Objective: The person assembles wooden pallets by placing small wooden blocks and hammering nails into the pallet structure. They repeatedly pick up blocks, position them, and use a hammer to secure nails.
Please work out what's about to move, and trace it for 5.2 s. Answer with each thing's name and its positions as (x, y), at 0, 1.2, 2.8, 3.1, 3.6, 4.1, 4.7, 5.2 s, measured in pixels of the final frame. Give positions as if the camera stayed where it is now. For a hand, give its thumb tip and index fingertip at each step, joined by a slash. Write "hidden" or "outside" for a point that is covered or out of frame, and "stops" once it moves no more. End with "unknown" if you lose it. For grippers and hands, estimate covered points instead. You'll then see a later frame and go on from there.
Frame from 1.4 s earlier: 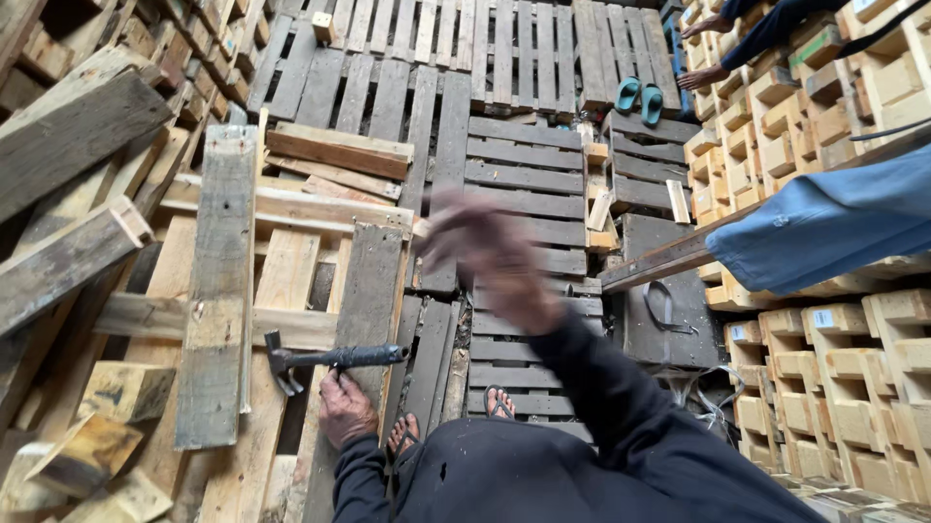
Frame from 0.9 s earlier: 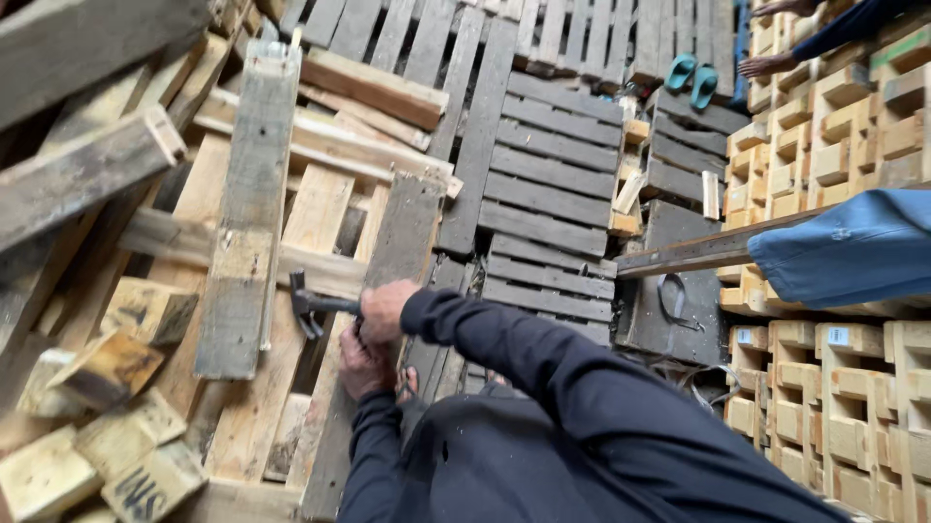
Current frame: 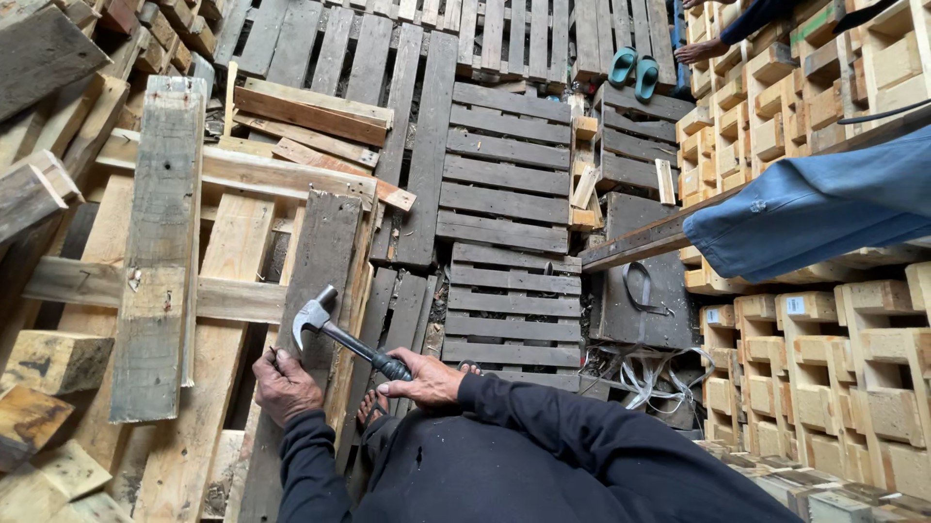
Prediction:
claw hammer: (349, 341) (357, 321) (429, 264) (351, 293) (298, 290) (263, 274) stops
grey plank with blocks attached: (301, 349) (297, 333) (297, 333) (297, 333) (297, 333) (297, 333) (290, 353) (286, 361)
small bunch of nails: hidden (281, 333) hidden hidden (209, 426) (396, 474) hidden hidden
left hand: (280, 349)/(274, 351) (288, 337)/(278, 336) (241, 358)/(207, 359) (232, 362)/(201, 362) (182, 431)/(187, 423) (368, 477)/(375, 471) (315, 493)/(213, 516) (310, 502)/(222, 510)
right hand: (382, 390)/(383, 361) (391, 361)/(400, 361) (406, 281)/(396, 285) (382, 341)/(396, 345) (339, 313)/(338, 290) (325, 376)/(318, 383) (320, 457)/(302, 429) (317, 462)/(275, 453)

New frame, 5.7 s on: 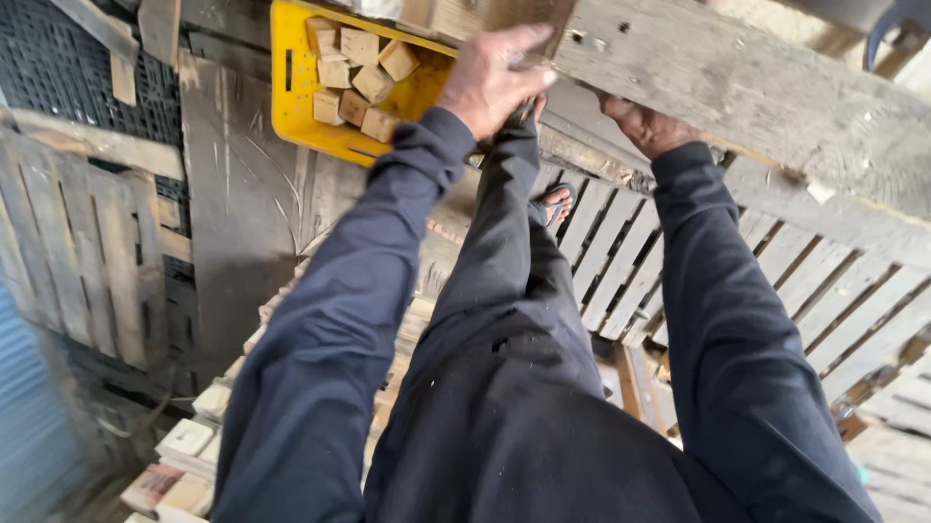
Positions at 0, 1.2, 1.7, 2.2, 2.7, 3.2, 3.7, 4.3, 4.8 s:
claw hammer: (887, 15) hidden hidden hidden hidden hidden outside (670, 184) (673, 191)
grey plank with blocks attached: (756, 94) (754, 108) (753, 105) (742, 101) (771, 104) (866, 142) stops
small bunch of nails: hidden hidden hidden hidden (524, 144) (555, 132) (575, 107) (634, 50) (651, 58)
left hand: (556, 73)/(556, 19) (573, 58)/(575, 48) (571, 93)/(572, 17) unknown
right hand: (601, 97)/(605, 69) (638, 85)/(598, 66) (621, 89)/(625, 50) (605, 112)/(642, 58) (599, 108)/(658, 21) unknown

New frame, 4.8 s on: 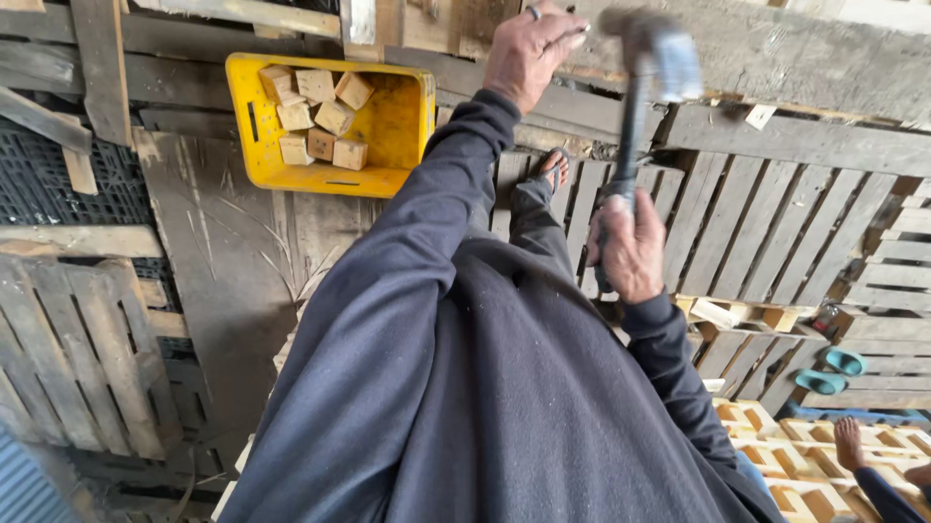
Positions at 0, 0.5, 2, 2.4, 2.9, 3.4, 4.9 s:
claw hammer: (633, 128) (691, 84) (663, 120) (652, 99) (661, 82) (661, 87) (643, 49)
small bunch of nails: (585, 29) hidden hidden (503, 44) hidden hidden outside
left hand: (580, 33)/(578, 25) outside outside (497, 5)/outside (464, 20)/(452, 7) (473, 8)/(473, 5) outside
right hand: (617, 195)/(607, 202) (657, 170)/(641, 184) (635, 187)/(625, 196) (648, 150)/(645, 165) (657, 140)/(654, 155) (657, 148)/(652, 167) (653, 130)/(651, 137)

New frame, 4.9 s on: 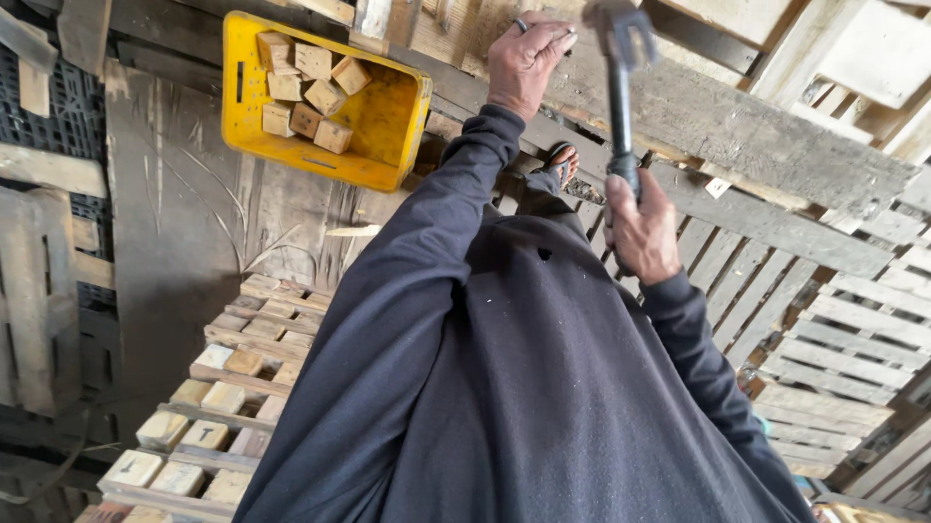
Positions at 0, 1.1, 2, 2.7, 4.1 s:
claw hammer: (620, 109) (880, 149) (630, 109) (814, 8) (807, 0)
left hand: (572, 36)/(572, 22) outside/(498, 5) (494, 3)/(490, 5) (480, 14)/(475, 17) unknown
right hand: (616, 179)/(614, 186) (818, 218)/(776, 163) (623, 163)/(627, 162) (834, 78)/(873, 76) (606, 82)/(624, 50)

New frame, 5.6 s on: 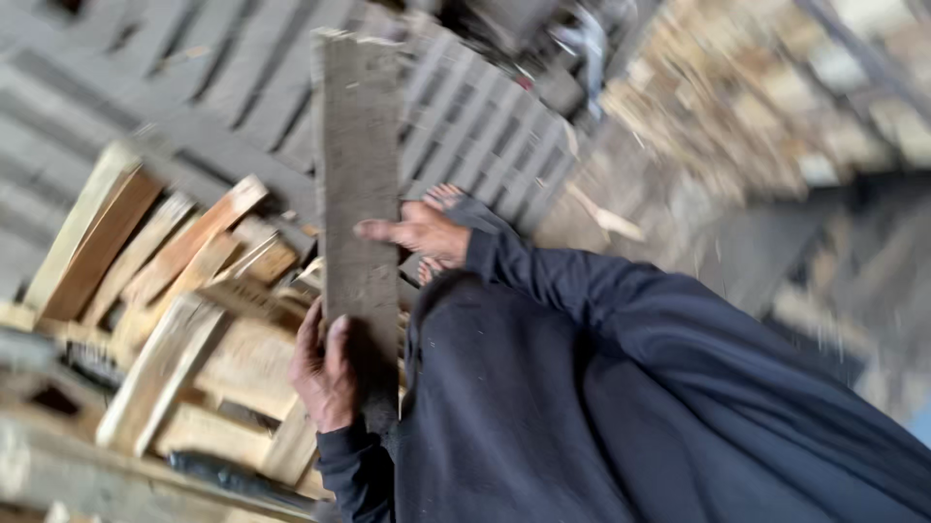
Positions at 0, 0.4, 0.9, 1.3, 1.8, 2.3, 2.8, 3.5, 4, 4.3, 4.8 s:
grey plank with blocks attached: (361, 247) (474, 254) (599, 195) (823, 161) (879, 149) outside outside hidden hidden hidden hidden
left hand: (341, 319)/(321, 299) (434, 300)/(421, 276) (577, 213)/(596, 183) (768, 125)/(840, 43) (787, 86)/(794, 3) outside outside (637, 63)/(625, 51) (467, 119)/(454, 122) (441, 217)/(436, 216) (417, 289)/(411, 306)
right hand: (378, 229)/(374, 223) (507, 246)/(498, 245) (654, 186)/(615, 180) (884, 165)/(824, 130) outside/(926, 122) outside (673, 209)/(655, 211) (623, 91)/(612, 102) (472, 134)/(473, 137) (447, 204)/(436, 214) (388, 270)/(388, 277)

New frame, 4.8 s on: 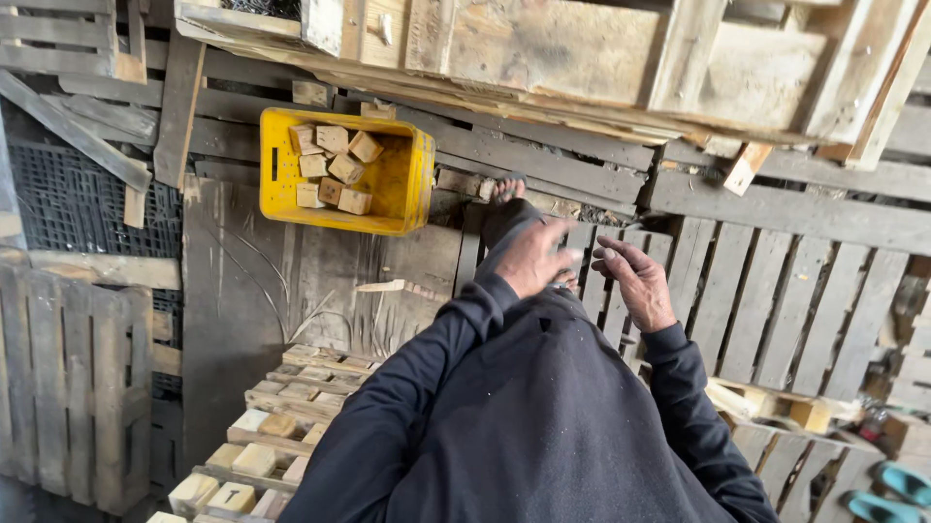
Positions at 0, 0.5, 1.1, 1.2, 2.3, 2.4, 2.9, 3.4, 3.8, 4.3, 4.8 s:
pale wooden block stamped SM: hidden outside (463, 13) (473, 16) (528, 49) (510, 49) (489, 46) (486, 50) (473, 58) (465, 37) (465, 37)
brown-ended wooden block stamped SM: hidden hidden outside outside (595, 79) (595, 79) (600, 84) (599, 87) (599, 96) (624, 81) (612, 63)
left hand: (578, 252)/(572, 224) outside (488, 49)/outside (495, 58)/outside (512, 90)/(514, 10) (502, 88)/(499, 8) (498, 83)/(475, 2) (517, 81)/(454, 15) (500, 79)/(435, 22) (578, 100)/(533, 18) (606, 97)/(603, 17)
right hand: (609, 255)/(601, 239) outside outside outside (579, 119)/(601, 44) (579, 119)/(602, 44) (586, 123)/(610, 47) (583, 125)/(610, 49) (584, 134)/(610, 60) (596, 116)/(661, 61) (605, 144)/(620, 125)

